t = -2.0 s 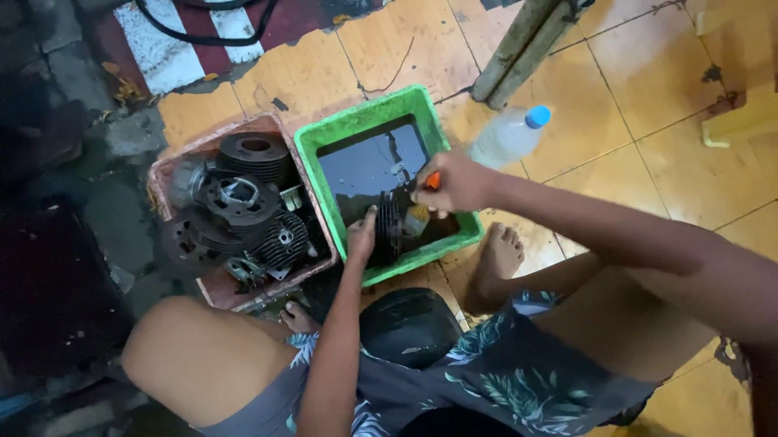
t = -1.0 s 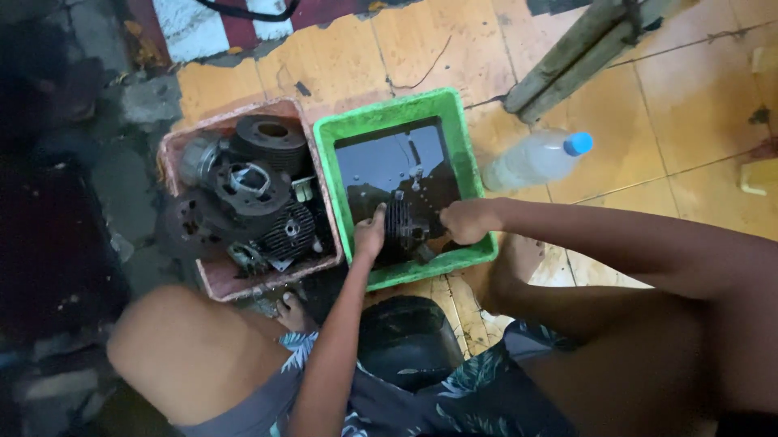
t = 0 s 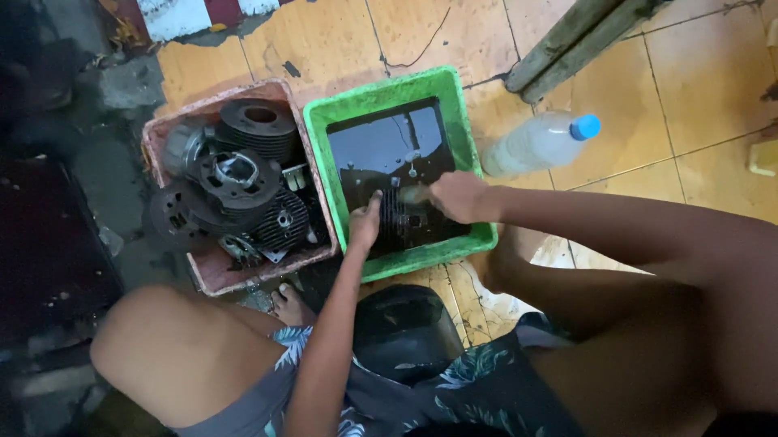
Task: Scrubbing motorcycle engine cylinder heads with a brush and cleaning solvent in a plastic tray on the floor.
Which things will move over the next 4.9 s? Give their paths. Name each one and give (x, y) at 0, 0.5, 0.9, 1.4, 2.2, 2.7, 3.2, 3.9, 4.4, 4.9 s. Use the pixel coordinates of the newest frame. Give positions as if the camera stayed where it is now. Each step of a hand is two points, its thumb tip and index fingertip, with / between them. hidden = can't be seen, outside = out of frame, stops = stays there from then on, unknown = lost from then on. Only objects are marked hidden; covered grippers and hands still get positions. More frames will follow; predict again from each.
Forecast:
orange-handled paintbrush: (422, 193) (424, 201) (424, 202) (420, 210) (413, 217) (418, 179) (420, 197) (413, 210) (407, 183) (406, 225)
right hand: (444, 208)/(451, 213) (453, 205)/(459, 216) (454, 209)/(460, 219) (444, 213)/(453, 220) (435, 223)/(442, 229) (436, 184)/(436, 185) (452, 205)/(456, 209) (438, 221)/(445, 222) (426, 193)/(433, 198) (418, 228)/(425, 225)

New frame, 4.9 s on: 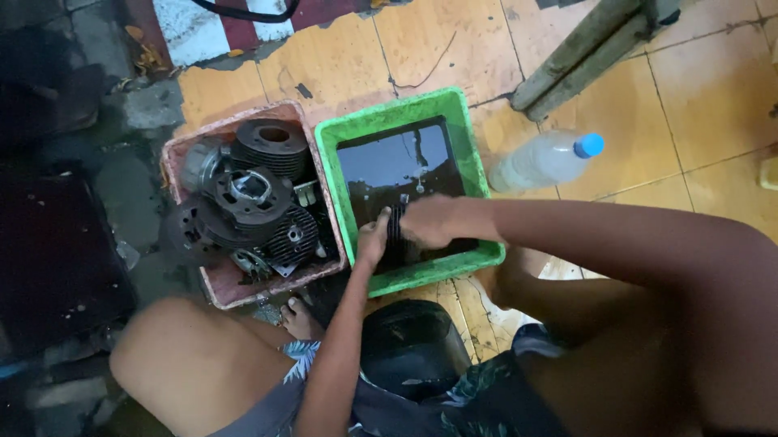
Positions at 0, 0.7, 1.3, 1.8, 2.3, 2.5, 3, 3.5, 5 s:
black finned engine cylinder: (396, 223) (402, 228) (400, 230) (393, 230) (385, 233) (385, 229) (381, 230) (387, 230) (397, 223)
orange-handled paintbrush: (412, 240) (408, 203) (412, 201) (404, 244) (395, 229) (394, 235) (391, 249) (407, 220) (434, 223)
left hand: (388, 212)/(388, 233) (388, 212)/(393, 231) (386, 211)/(389, 226) (385, 212)/(389, 228) (367, 207)/(374, 220) (359, 208)/(374, 221) (359, 206)/(375, 219) (357, 206)/(372, 218) (387, 205)/(379, 223)
right hand: (424, 243)/(431, 240) (423, 200)/(433, 202) (438, 201)/(442, 198) (409, 233)/(418, 230) (416, 231)/(423, 228) (416, 232)/(422, 232) (401, 245)/(417, 249) (426, 222)/(429, 228) (454, 222)/(457, 225)

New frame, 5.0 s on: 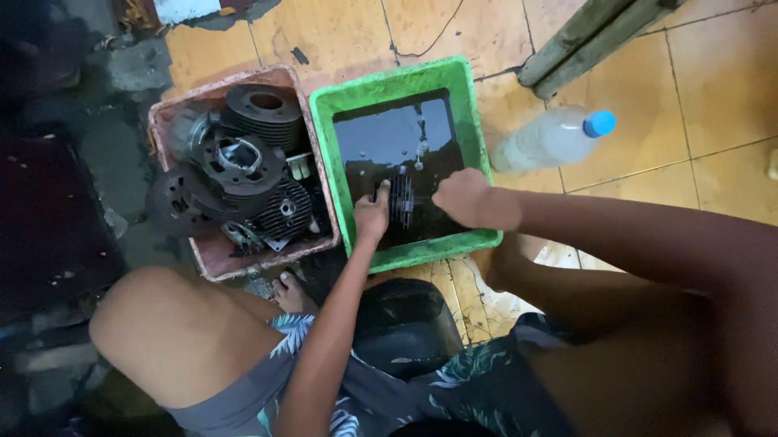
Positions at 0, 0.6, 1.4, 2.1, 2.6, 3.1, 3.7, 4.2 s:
orange-handled paintbrush: (438, 204) (431, 200) (438, 192) (435, 171) (442, 202) (441, 179) (447, 203) (430, 209)
left hand: (389, 184)/(381, 203) (388, 184)/(380, 204) (390, 184)/(380, 203) (388, 188)/(383, 207) (386, 194)/(381, 209) (386, 194)/(380, 211) (387, 196)/(380, 211) (371, 185)/(373, 202)
right hand: (458, 203)/(461, 207) (463, 206)/(467, 206) (456, 198)/(460, 198) (439, 164)/(441, 174) (444, 200)/(452, 209) (439, 185)/(446, 194) (447, 198)/(452, 208) (431, 204)/(431, 203)

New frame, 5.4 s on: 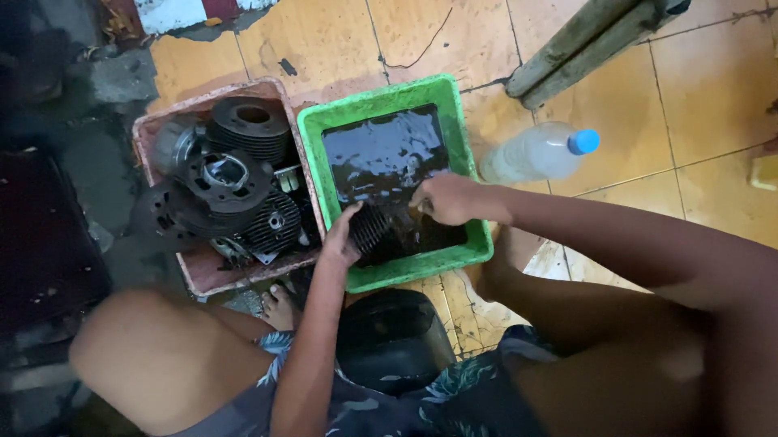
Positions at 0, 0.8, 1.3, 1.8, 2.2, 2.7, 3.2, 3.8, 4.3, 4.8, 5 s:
black finned engine cylinder: (370, 227) (368, 205) (367, 204) (370, 200) (373, 205) (370, 203) stops
orange-handled paintbrush: (417, 211) (407, 178) (400, 194) (403, 208) (407, 166) (405, 209) (411, 198) (408, 208) (409, 215) (417, 223) (411, 210)
left hand: (363, 198)/(367, 209) (359, 190)/(356, 204) (358, 190)/(356, 206) (357, 191)/(354, 206) (358, 193)/(356, 205) (361, 190)/(357, 202) (363, 190)/(359, 202) (363, 193)/(356, 203) (354, 191)/(349, 201) stops
right hand: (418, 208)/(416, 205) (419, 182)/(417, 190) (411, 199)/(409, 201) (414, 201)/(408, 207) (419, 171)/(412, 177) (421, 207)/(410, 212) (419, 197)/(417, 197) (427, 213)/(438, 219) (422, 224)/(424, 231) (431, 225)/(437, 232) (425, 216)/(432, 225)

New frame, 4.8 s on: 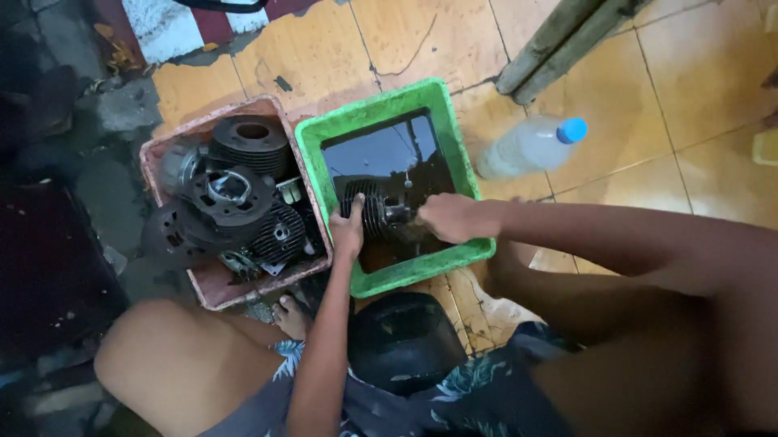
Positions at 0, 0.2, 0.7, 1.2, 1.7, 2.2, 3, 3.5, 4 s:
black finned engine cylinder: (370, 210) (370, 206) (366, 205) (372, 208) (372, 213) (372, 210) (377, 206) (381, 211) (388, 224)
orange-handled paintbrush: (417, 223) (410, 211) (406, 190) (405, 184) (406, 164) (409, 177) (434, 204) (439, 210) (442, 230)
left hand: (355, 197)/(351, 208) (355, 194)/(351, 205) (356, 194)/(341, 205) (357, 197)/(353, 208) (356, 200)/(354, 211) (359, 198)/(351, 207) (363, 196)/(362, 206) (372, 205)/(364, 210) (380, 223)/(371, 221)
right hand: (430, 224)/(437, 230) (424, 215)/(432, 224) (420, 192)/(413, 196) (416, 183)/(412, 181) (415, 159)/(430, 168) (441, 166)/(413, 163) (452, 215)/(451, 209) (451, 213)/(450, 202) (436, 226)/(434, 224)

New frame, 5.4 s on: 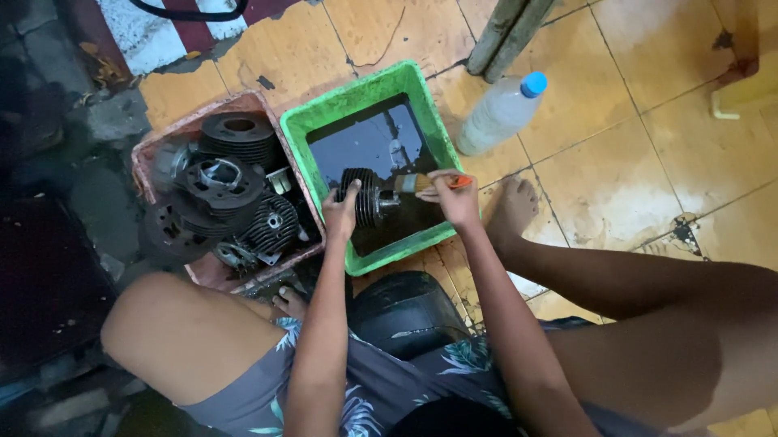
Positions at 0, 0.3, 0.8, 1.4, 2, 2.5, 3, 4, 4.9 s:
orange-handled paintbrush: (427, 183) (408, 195) (407, 203) (413, 221) (403, 193) (405, 185) (386, 206) (389, 232) (383, 238)
left hand: (350, 185)/(346, 193) (355, 179)/(334, 190) (354, 177)/(333, 190) (349, 182)/(341, 190) (356, 179)/(334, 190) (354, 176)/(333, 188) (348, 175)/(337, 189) (335, 169)/(340, 178) (337, 172)/(340, 182)
right hand: (426, 182)/(419, 179) (407, 196)/(403, 195) (405, 206)/(399, 201) (413, 219)/(408, 217) (400, 198)/(394, 195) (408, 188)/(398, 181) (388, 214)/(383, 207) (385, 237)/(382, 239) (381, 245)/(381, 242)

